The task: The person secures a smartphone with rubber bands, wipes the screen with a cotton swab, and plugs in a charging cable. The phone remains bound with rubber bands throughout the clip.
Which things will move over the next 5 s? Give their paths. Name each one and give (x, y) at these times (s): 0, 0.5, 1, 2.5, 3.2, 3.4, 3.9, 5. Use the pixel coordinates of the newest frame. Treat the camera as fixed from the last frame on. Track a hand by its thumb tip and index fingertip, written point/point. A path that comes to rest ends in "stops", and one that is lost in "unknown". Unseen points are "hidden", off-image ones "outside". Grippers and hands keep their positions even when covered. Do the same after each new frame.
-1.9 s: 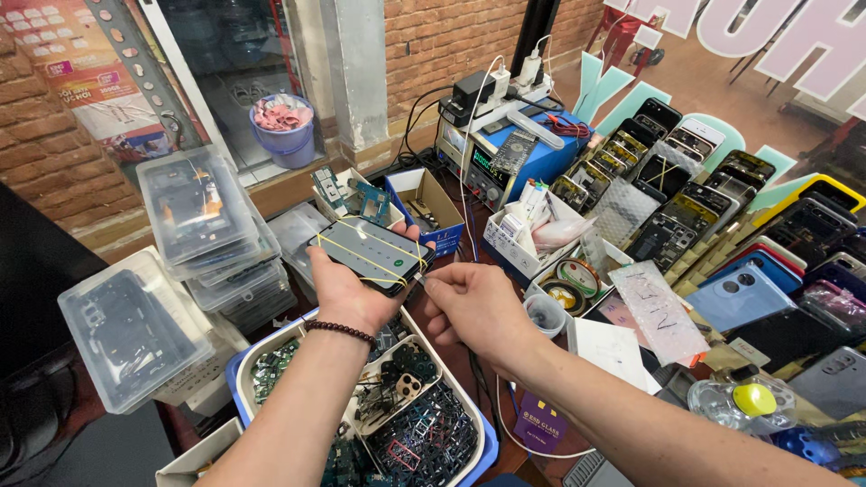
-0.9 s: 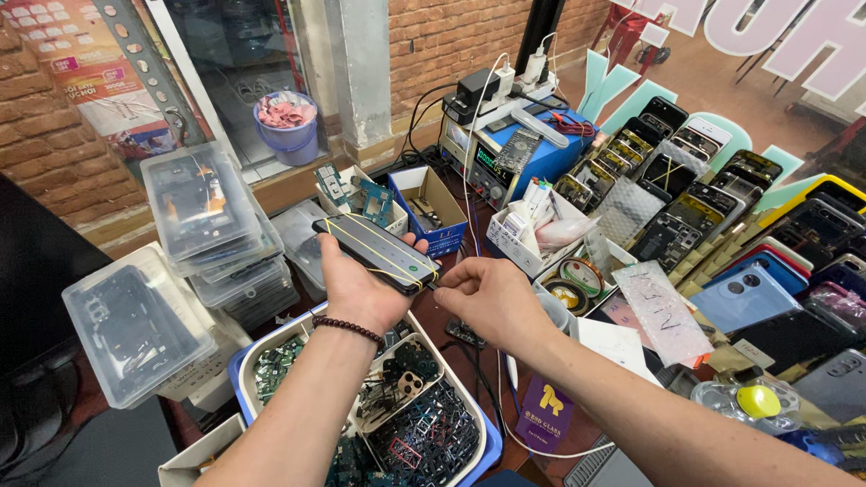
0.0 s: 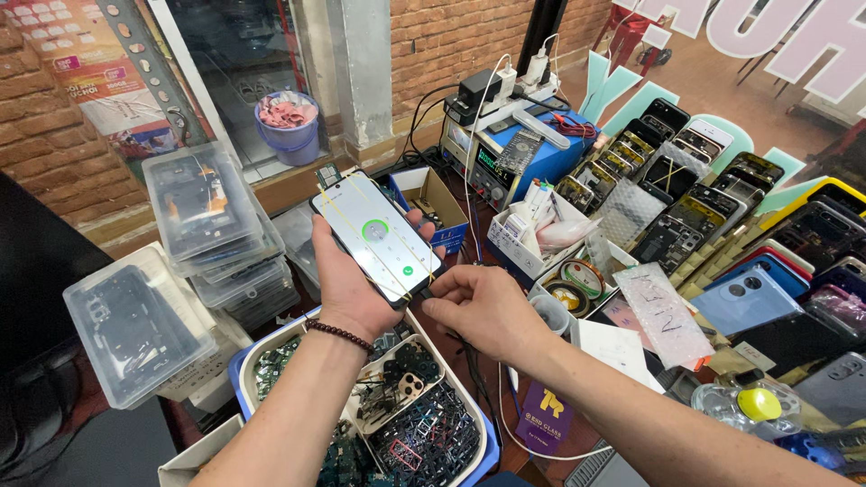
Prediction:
smartphone bound with yellow rubber bands: (376, 237) (373, 229) (616, 344) outside hidden hidden hidden hidden
black charging cable: (475, 372) (510, 374) (632, 479) hidden hidden hidden hidden hidden
left hand: (319, 208)/(397, 203) (315, 208)/(389, 195) (590, 286)/(651, 321) unknown
right hand: (429, 309)/(435, 303) (497, 299)/(506, 290) (709, 460)/(715, 449) outside unknown

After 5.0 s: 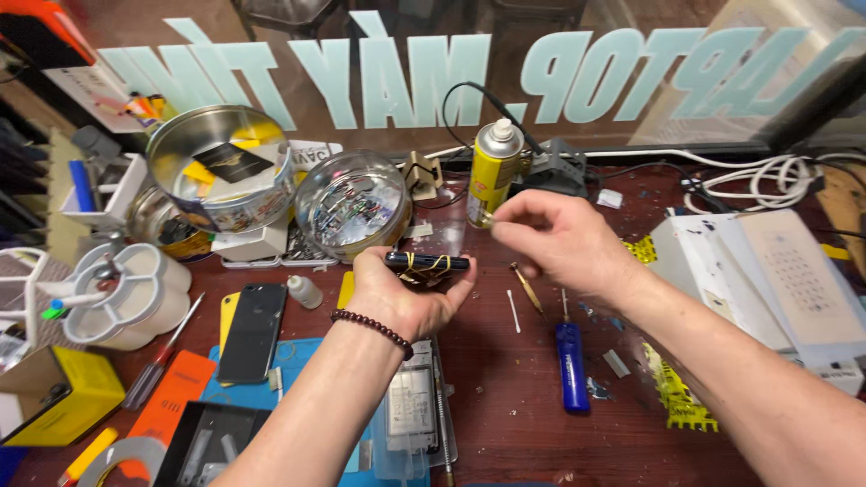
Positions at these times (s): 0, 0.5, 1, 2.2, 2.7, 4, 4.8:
smartphone bound with yellow rubber bands: (428, 266) (438, 266) (442, 267) (456, 276) (455, 262) stops
metal tweezers: (492, 219) (458, 262) (462, 277) (469, 285) hidden (474, 271) (474, 270)
left hand: (400, 245)/(435, 231) (425, 251)/(457, 243) (421, 235)/(465, 248) (435, 244)/(486, 261) (434, 238)/(485, 247) (434, 233)/(476, 238) (440, 229)/(490, 239)
right hand: (506, 237)/(499, 233) (460, 267)/(453, 262) (470, 287)/(472, 283) (474, 295)/(476, 292) (476, 280)/(465, 276) (477, 280)/(485, 286) (475, 281)/(477, 278)

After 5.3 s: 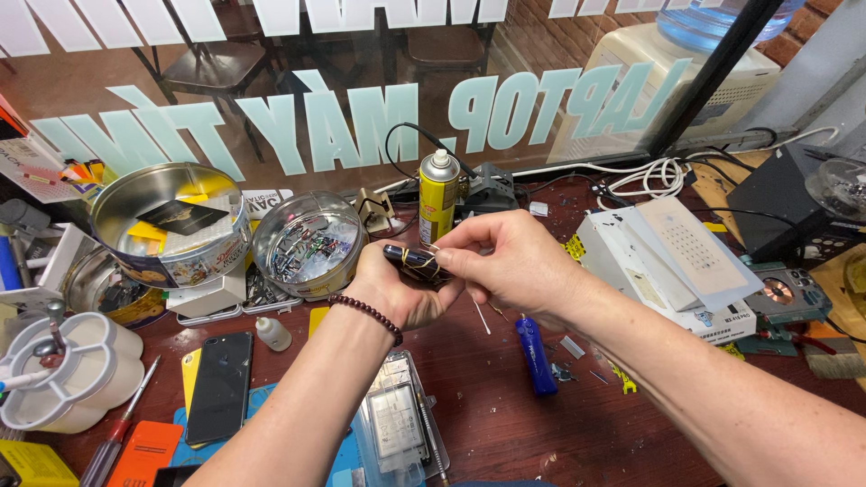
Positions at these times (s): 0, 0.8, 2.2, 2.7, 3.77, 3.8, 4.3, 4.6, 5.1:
smartphone bound with yellow rubber bands: (414, 264) (420, 271) (412, 269) (418, 265) (416, 270) (418, 271) (409, 262) (413, 260) (373, 255)
metal tweezers: (437, 249) hidden hidden hidden hidden hidden hidden (438, 249) (527, 255)
left hand: (413, 246)/(451, 239) (404, 244)/(447, 257) (413, 253)/(453, 244) (396, 234)/(436, 240) (408, 251)/(452, 249) (407, 250)/(451, 249) (396, 236)/(432, 236) (399, 237)/(436, 232) (356, 242)/(389, 232)
right hand: (439, 261)/(433, 261) (442, 277)/(444, 272) (440, 271)/(435, 263) (444, 274)/(447, 263) (442, 269)/(438, 266) (443, 270)/(439, 266) (437, 257)/(427, 259) (444, 256)/(435, 253) (530, 271)/(526, 270)

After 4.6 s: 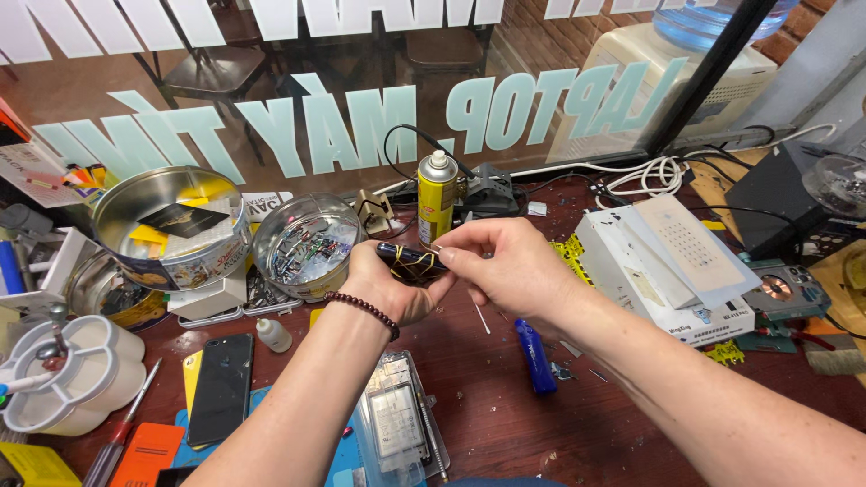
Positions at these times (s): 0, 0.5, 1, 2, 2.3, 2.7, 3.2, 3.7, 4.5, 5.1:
smartphone bound with yellow rubber bands: (411, 261) (372, 256) (370, 283) (384, 233) (388, 238) (423, 235) (449, 243) (456, 249) (465, 258) (448, 261)
metal tweezers: (434, 249) (525, 254) (474, 341) (461, 343) (471, 368) stops
left hand: (397, 238)/(434, 233) (355, 243)/(387, 234) (355, 264)/(385, 265) (329, 200)/(410, 194) (359, 205)/(407, 217) (402, 222)/(411, 213) (412, 229)/(439, 211) (420, 229)/(439, 220) (441, 258)/(453, 256) (384, 221)/(396, 209)
right hand: (441, 256)/(432, 254) (528, 271)/(524, 269) (481, 351)/(479, 345) (469, 357)/(464, 350) (458, 303)/(455, 299) (443, 228)/(429, 216) (466, 229)/(444, 217) (474, 234)/(457, 220) (489, 243)/(468, 239) (474, 271)/(450, 273)

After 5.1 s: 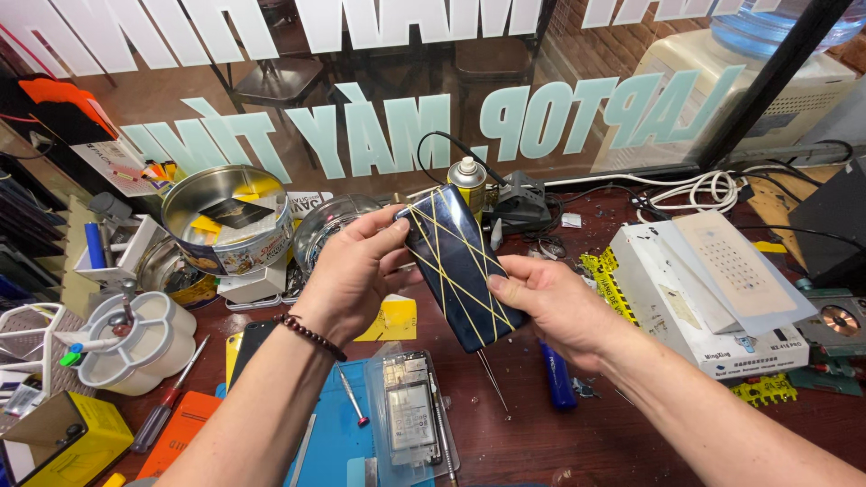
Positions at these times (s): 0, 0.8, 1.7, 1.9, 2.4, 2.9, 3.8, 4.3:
smartphone bound with yellow rubber bands: (463, 268) (473, 259) (429, 267) (424, 267) (433, 264) (411, 253) (419, 261) (421, 254)
crumpled white cloth: hidden hidden (582, 299) (582, 300) (563, 240) (468, 160) (399, 201) (407, 199)
yellow spray can: (467, 187) (467, 187) (467, 187) (467, 187) (467, 187) (424, 184) hidden hidden
left hand: (402, 225)/(416, 215) (423, 220)/(433, 211) (405, 240)/(407, 239) (404, 240)/(406, 240) (414, 226)/(423, 224) (387, 216)/(399, 213) (415, 219)/(416, 211) (427, 215)/(425, 202)
right hand: (489, 280)/(465, 280) (509, 278)/(486, 262) (590, 302)/(593, 304) (592, 307)/(600, 295) (570, 227)/(571, 233) (467, 158)/(463, 148) (411, 184)/(406, 176) (415, 180)/(411, 173)

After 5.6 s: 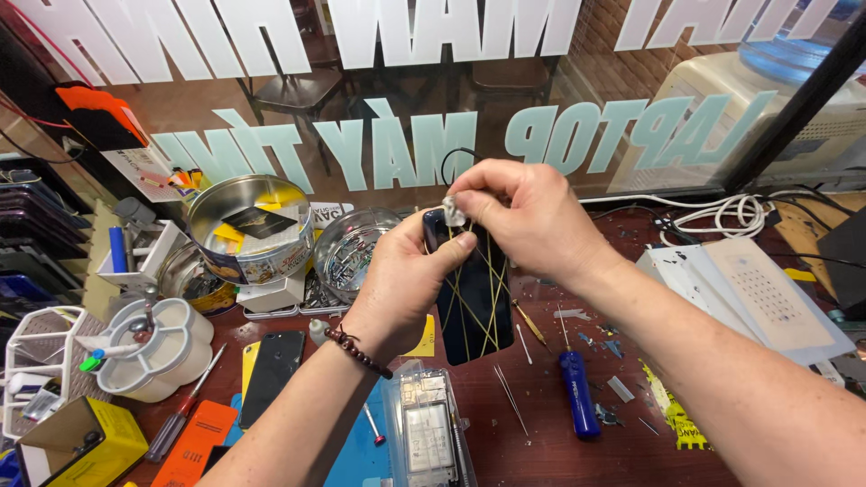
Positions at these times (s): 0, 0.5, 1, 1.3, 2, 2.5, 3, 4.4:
smartphone bound with yellow rubber bands: (468, 284) (439, 277) (434, 273) (447, 271) (436, 270) (412, 255) (405, 250) (468, 256)
crumpled white cloth: (455, 211) (518, 189) (493, 181) (492, 178) (424, 191) (435, 247) (461, 236) (533, 202)
yellow spray can: hidden (483, 219) (475, 214) (478, 214) (484, 205) (489, 197) stops
left hand: (471, 237)/(471, 226) (425, 237)/(430, 230) (425, 244)/(431, 240) (425, 238)/(432, 232) (416, 216)/(424, 208) (391, 200)/(396, 197) (371, 197)/(387, 196) (444, 279)/(452, 265)
right hand: (471, 193)/(467, 192) (522, 190)/(520, 180) (499, 186)/(493, 181) (495, 186)/(493, 181) (432, 187)/(434, 191) (441, 236)/(445, 240) (462, 226)/(462, 237) (534, 193)/(528, 194)

